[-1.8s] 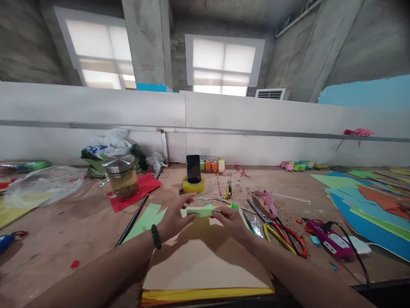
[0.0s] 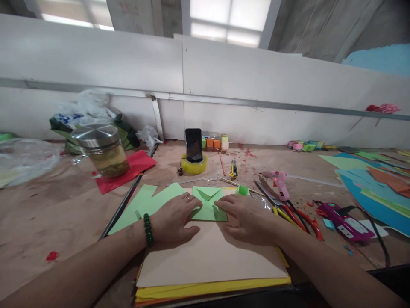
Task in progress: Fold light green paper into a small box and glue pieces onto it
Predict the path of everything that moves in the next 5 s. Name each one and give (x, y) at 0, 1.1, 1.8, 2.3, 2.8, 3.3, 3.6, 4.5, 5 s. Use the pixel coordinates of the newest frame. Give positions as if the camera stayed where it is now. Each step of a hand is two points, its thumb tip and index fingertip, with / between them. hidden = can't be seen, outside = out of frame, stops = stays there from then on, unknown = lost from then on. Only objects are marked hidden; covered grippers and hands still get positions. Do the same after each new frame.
folded light green paper: (209, 204) (209, 206) (210, 201) (207, 187) (210, 196) (208, 202) (208, 202) (209, 203) (209, 206)
left hand: (192, 224)/(200, 211) (207, 219)/(207, 214) (207, 203)/(197, 190) (201, 195)/(204, 196) (207, 201)/(195, 178) (207, 203)/(205, 204) (208, 206)/(204, 209) (206, 203)/(204, 208) (204, 200)/(202, 207)
right hand: (226, 223)/(215, 208) (216, 221)/(209, 210) (218, 199)/(224, 207) (218, 201)/(221, 178) (218, 199)/(216, 190) (216, 202)/(214, 203) (217, 203)/(215, 205) (219, 207)/(216, 207) (224, 209)/(215, 207)

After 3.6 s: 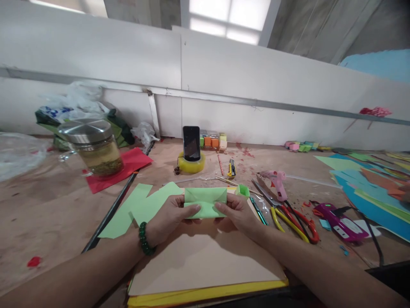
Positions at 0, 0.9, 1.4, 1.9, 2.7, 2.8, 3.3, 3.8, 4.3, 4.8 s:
folded light green paper: (206, 203) (207, 204) (207, 207) (205, 208) (209, 217) (210, 218) (211, 226) (206, 228) (204, 225) (204, 224)
left hand: (206, 207)/(202, 210) (204, 203)/(201, 209) (201, 201)/(199, 207) (201, 204)/(197, 211) (205, 226)/(208, 231) (204, 228)/(209, 231) (199, 226)/(198, 241) (199, 222)/(196, 239) (200, 221)/(201, 236) (200, 222)/(201, 234)
right hand: (215, 204)/(212, 206) (217, 208)/(213, 208) (221, 210)/(213, 207) (218, 213)/(214, 214) (208, 229)/(206, 223) (208, 230)/(205, 224) (217, 234)/(205, 229) (219, 234)/(198, 213) (218, 229)/(197, 214) (219, 225)/(196, 214)

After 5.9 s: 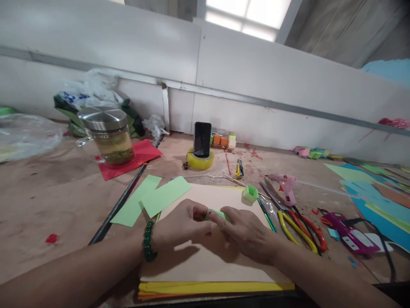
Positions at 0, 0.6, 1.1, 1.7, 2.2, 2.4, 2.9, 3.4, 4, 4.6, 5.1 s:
folded light green paper: (218, 216) (221, 221) (219, 225) (219, 193) (226, 199) (226, 199) (228, 201) (224, 198) (218, 192) (219, 198) (219, 203)
left hand: (215, 228)/(216, 232) (217, 229)/(216, 237) (222, 227)/(212, 238) (215, 199)/(212, 211) (223, 205)/(220, 220) (225, 208)/(221, 222) (225, 210)/(220, 226) (222, 208)/(213, 224) (216, 204)/(209, 216) (221, 209)/(213, 221) (222, 217)/(215, 223)
right hand: (225, 227)/(205, 211) (221, 232)/(220, 226) (222, 236)/(218, 231) (229, 206)/(225, 189) (222, 211)/(224, 215) (223, 210)/(227, 215) (224, 210)/(230, 213) (233, 198)/(232, 201) (252, 177)/(243, 179) (234, 192)/(234, 191) (232, 197)/(235, 189)

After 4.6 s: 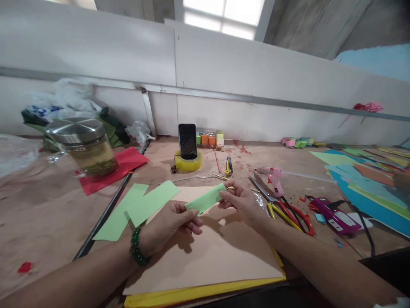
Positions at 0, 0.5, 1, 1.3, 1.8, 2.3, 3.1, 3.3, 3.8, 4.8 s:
folded light green paper: (206, 199) (205, 205) (199, 225) (193, 210) (187, 200) (187, 204) (184, 227) (186, 225) (187, 216) (191, 208)
left hand: (206, 211)/(200, 224) (206, 219)/(203, 226) (213, 226)/(209, 239) (207, 211)/(204, 223) (199, 200)/(196, 211) (201, 201)/(199, 211) (191, 191)/(179, 209) (191, 189)/(182, 209) (198, 198)/(191, 214) (192, 203)/(193, 192)
right hand: (219, 192)/(221, 190) (217, 197)/(221, 188) (210, 217)/(211, 199) (211, 215)/(209, 197) (190, 192)/(198, 197) unknown

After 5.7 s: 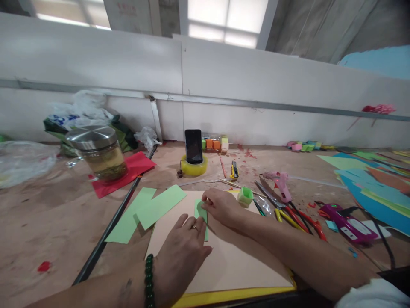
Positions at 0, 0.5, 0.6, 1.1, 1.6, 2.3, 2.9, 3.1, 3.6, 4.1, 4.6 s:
folded light green paper: (201, 216) (199, 221) (200, 222) (201, 220) (201, 224) (202, 219) (201, 220) (202, 226) (201, 220) (201, 220) (204, 217)
left hand: (207, 243)/(206, 230) (215, 260)/(206, 234) (215, 260)/(205, 235) (214, 260)/(207, 239) (215, 259)/(208, 246) (214, 260)/(209, 243) (214, 260)/(209, 242) (216, 260)/(208, 244) (214, 261)/(208, 244) (213, 261)/(208, 240) (205, 247)/(202, 254)
right hand: (204, 205)/(202, 204) (193, 222)/(201, 209) (193, 221)/(202, 209) (192, 203)/(200, 201) (190, 217)/(193, 205) (197, 192)/(199, 191) (195, 197)/(198, 196) (192, 218)/(197, 211) (195, 194)/(197, 195) (198, 200)/(198, 200) (196, 206)/(195, 198)

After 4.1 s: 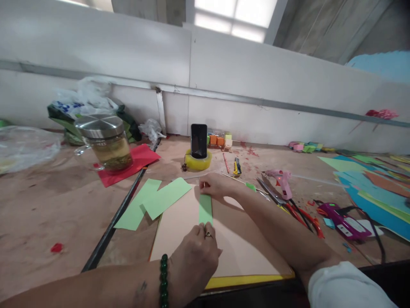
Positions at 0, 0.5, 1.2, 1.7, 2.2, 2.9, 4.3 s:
folded light green paper: (206, 212) (209, 210) (201, 215) (202, 217) (202, 221) (210, 220) (212, 222)
left hand: (217, 250)/(212, 231) (210, 237)/(207, 243) (211, 242)/(207, 231) (219, 258)/(214, 236) (213, 248)/(220, 232) (211, 250)/(221, 235) (217, 246)/(217, 226)
right hand: (202, 194)/(203, 193) (201, 199)/(200, 191) (217, 226)/(222, 226) (207, 217)/(210, 209) (198, 212)/(197, 204) (204, 208)/(201, 203) (201, 204)/(205, 205)

